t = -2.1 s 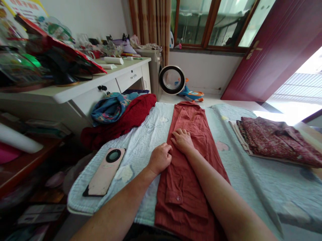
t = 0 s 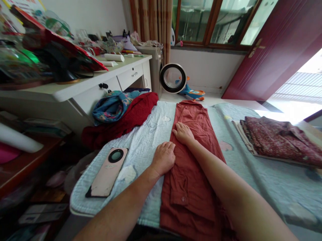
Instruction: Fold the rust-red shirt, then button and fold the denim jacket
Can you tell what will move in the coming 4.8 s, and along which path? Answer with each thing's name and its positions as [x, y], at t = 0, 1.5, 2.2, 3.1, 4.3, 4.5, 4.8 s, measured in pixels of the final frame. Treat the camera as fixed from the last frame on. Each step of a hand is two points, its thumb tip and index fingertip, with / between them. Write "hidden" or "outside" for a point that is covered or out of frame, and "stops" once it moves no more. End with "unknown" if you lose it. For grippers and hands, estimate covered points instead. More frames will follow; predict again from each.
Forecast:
right hand: [173, 130]/[175, 126] [174, 121]/[177, 117] [175, 138]/[175, 130] [192, 133]/[197, 128] [174, 143]/[176, 135] [171, 150]/[174, 140] [167, 163]/[174, 145]

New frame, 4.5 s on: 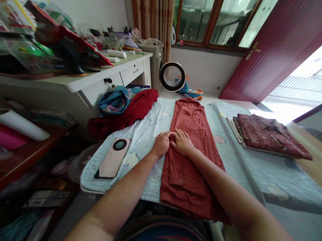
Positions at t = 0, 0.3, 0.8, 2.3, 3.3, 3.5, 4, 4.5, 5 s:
left hand: [167, 140]/[175, 135] [169, 140]/[174, 138] [172, 141]/[174, 138] [184, 159]/[184, 147] unknown
right hand: [170, 142]/[172, 133] [166, 152]/[173, 137] [165, 166]/[172, 144] [185, 168]/[186, 152] [192, 150]/[194, 140] [195, 146]/[196, 137] [196, 144]/[198, 136] [200, 166]/[201, 153] [198, 166]/[200, 152]

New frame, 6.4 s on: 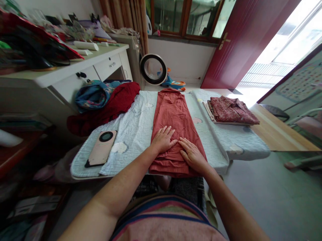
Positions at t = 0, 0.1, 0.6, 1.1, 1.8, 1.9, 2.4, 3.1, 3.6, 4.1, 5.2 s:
rust-red shirt: [174, 127] [175, 127] [176, 129] [176, 130] [177, 129] [176, 129] [176, 130] [177, 133] [177, 127] [176, 124] [178, 106]
left hand: [177, 141]/[175, 130] [176, 143]/[177, 134] [180, 179]/[183, 158] [176, 177]/[183, 160] [175, 169]/[178, 164] [175, 168]/[178, 162] [176, 163]/[175, 160] [178, 173]/[180, 163] [178, 161]/[178, 162] [182, 138]/[185, 138] unknown
right hand: [180, 151]/[177, 142] [182, 153]/[179, 143] [185, 180]/[180, 154] [189, 170]/[181, 156] [184, 175]/[181, 154] [185, 173]/[183, 155] [184, 175]/[180, 175] [183, 168]/[180, 166] [188, 162]/[180, 151] [187, 158]/[182, 158] [185, 99]/[182, 98]

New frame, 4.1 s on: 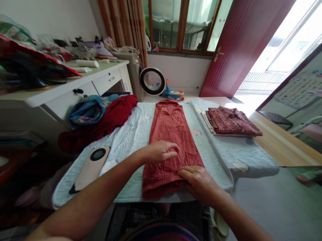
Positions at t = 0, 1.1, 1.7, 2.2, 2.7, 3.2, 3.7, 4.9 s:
rust-red shirt: [172, 139] [173, 120] [171, 125] stops
right hand: [184, 181]/[179, 180] [181, 113]/[178, 111] [174, 116]/[174, 112] [165, 124]/[165, 118] [171, 115]/[169, 114] [173, 113]/[170, 111] [174, 113]/[171, 113] [169, 119]/[166, 117]

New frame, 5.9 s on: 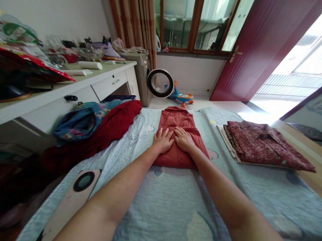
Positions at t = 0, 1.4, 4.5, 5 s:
rust-red shirt: [178, 141] [179, 140] [177, 115] [177, 116]
left hand: [174, 140]/[173, 131] [172, 160]/[181, 153] [167, 115]/[166, 113] [166, 117]/[161, 114]
right hand: [176, 136]/[173, 130] [200, 163]/[192, 151] [191, 114]/[190, 116] [190, 117]/[191, 118]

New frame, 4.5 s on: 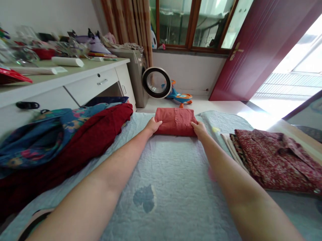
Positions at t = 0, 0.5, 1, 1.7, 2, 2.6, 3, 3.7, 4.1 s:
rust-red shirt: [175, 122] [174, 122] [175, 121] [180, 163] [180, 211] [181, 213] [181, 221] stops
right hand: [191, 121]/[190, 122] [190, 124]/[191, 125] [190, 120]/[190, 118] [215, 170]/[211, 153] [220, 222]/[214, 195] [188, 217]/[187, 191] [189, 240]/[189, 224] outside outside

